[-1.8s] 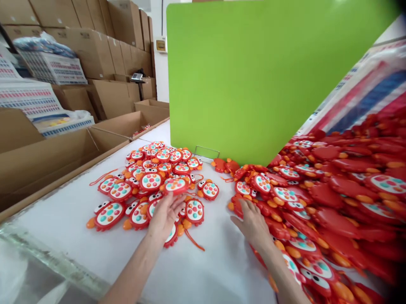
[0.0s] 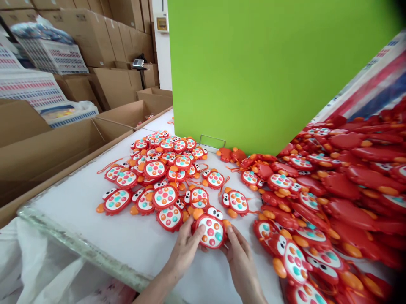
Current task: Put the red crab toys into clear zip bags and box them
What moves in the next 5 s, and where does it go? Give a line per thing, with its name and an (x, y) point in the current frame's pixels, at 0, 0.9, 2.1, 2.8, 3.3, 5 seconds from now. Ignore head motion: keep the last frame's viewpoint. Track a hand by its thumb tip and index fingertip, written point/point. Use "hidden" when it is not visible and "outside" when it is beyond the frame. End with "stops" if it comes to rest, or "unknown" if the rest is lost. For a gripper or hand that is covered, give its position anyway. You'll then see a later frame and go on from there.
red crab toy: (210, 231) (207, 235) (176, 150) stops
red crab toy: (238, 201) (238, 201) (215, 239) (218, 229) (213, 234) (176, 185)
left hand: (202, 224)/(197, 214) (208, 239)/(204, 222) (211, 217)/(212, 213) (218, 234)/(204, 209) (216, 244)/(195, 206) (177, 191)/(171, 183)
right hand: (228, 226)/(222, 223) (217, 231)/(219, 223) (230, 226)/(221, 220) (232, 227)/(228, 224) (226, 236)/(221, 231) (273, 261)/(277, 241)

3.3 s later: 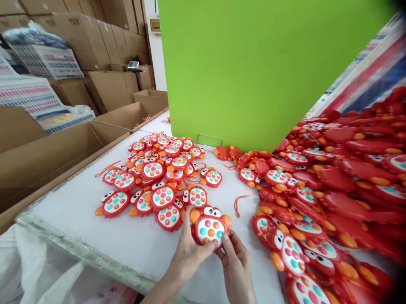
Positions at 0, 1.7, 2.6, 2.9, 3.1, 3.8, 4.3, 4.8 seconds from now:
red crab toy: (211, 231) (173, 185) (167, 178) stops
red crab toy: (292, 254) (291, 259) (223, 239) (223, 250) (225, 248) (214, 244) (189, 188) (199, 181)
red crab toy: (263, 226) (263, 226) (263, 226) (263, 226) (263, 226) (263, 226) (267, 231) (234, 228)
left hand: (214, 241)/(193, 205) (174, 191)/(168, 183) (223, 237)/(220, 221) (219, 238)/(219, 230) (220, 239)/(222, 234) (221, 252)/(212, 225) (184, 196)/(187, 193) (220, 228)/(217, 224)
right hand: (224, 233)/(219, 228) (270, 255)/(274, 235) (223, 256)/(224, 230) (239, 240)/(228, 234) (234, 238)/(226, 235) (230, 241)/(222, 234) (259, 237)/(268, 224) (245, 242)/(239, 231)

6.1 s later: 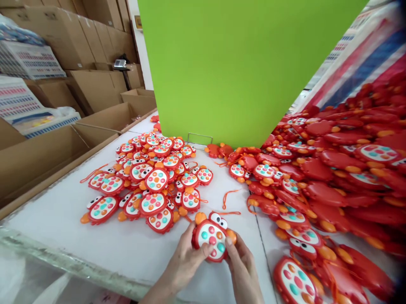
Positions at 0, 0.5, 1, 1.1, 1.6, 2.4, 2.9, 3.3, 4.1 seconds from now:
red crab toy: (211, 240) (197, 211) (173, 161) stops
red crab toy: (297, 283) (297, 283) (291, 276) (282, 270) (225, 242) (222, 248) (214, 245) (211, 240) (180, 158)
red crab toy: (339, 277) (339, 277) (339, 277) (339, 277) (339, 277) (339, 277) (339, 277) (339, 277) (324, 285)
left hand: (214, 240)/(209, 219) (198, 212)/(195, 203) (186, 171)/(188, 169) (206, 199)/(206, 198) (225, 230)/(219, 224) (219, 241)/(217, 228) (218, 246)/(211, 229) (199, 228)/(197, 220) (178, 170)/(179, 168)
right hand: (224, 237)/(221, 228) (230, 243)/(230, 230) (281, 290)/(285, 265) (273, 286)/(275, 261) (233, 266)/(233, 248) (232, 241)/(230, 227) (226, 238)/(223, 226) (227, 241)/(222, 227) (297, 272)/(310, 260)

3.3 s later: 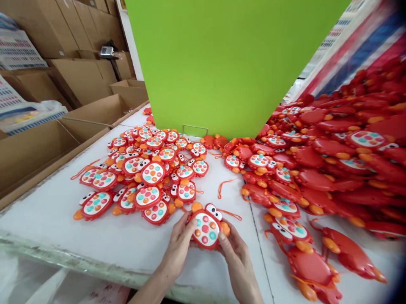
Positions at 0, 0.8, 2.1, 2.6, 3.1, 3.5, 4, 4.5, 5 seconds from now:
red crab toy: (206, 229) (171, 149) hidden hidden hidden hidden hidden hidden hidden
red crab toy: (311, 268) (311, 263) (230, 245) (220, 225) (210, 239) (204, 235) (207, 221) hidden hidden
red crab toy: (292, 229) (292, 229) (292, 229) (292, 229) (292, 229) (292, 229) (292, 229) (294, 260) (248, 242)
left hand: (194, 219)/(193, 211) (171, 163)/(173, 161) (219, 236)/(218, 232) (208, 226)/(202, 219) (207, 238)/(204, 223) (210, 245)/(206, 225) (210, 222)/(205, 206) (194, 183)/(194, 180) (249, 247)/(241, 232)
right hand: (222, 229)/(217, 216) (287, 254)/(299, 241) (245, 240)/(235, 229) (229, 226)/(226, 219) (220, 228)/(213, 224) (212, 230)/(210, 227) (223, 227)/(215, 221) (276, 260)/(294, 243) (238, 253)/(251, 225)

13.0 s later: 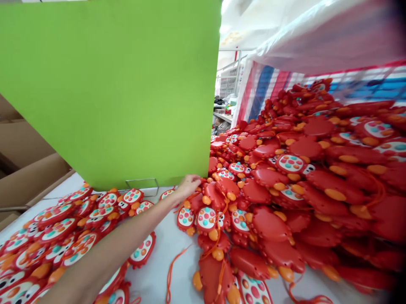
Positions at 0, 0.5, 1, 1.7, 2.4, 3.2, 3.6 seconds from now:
red crab toy: (168, 196) (173, 196) (166, 220) outside outside outside outside
left hand: (203, 180)/(201, 177) (177, 191)/(175, 188) (177, 233)/(169, 205) outside outside outside outside

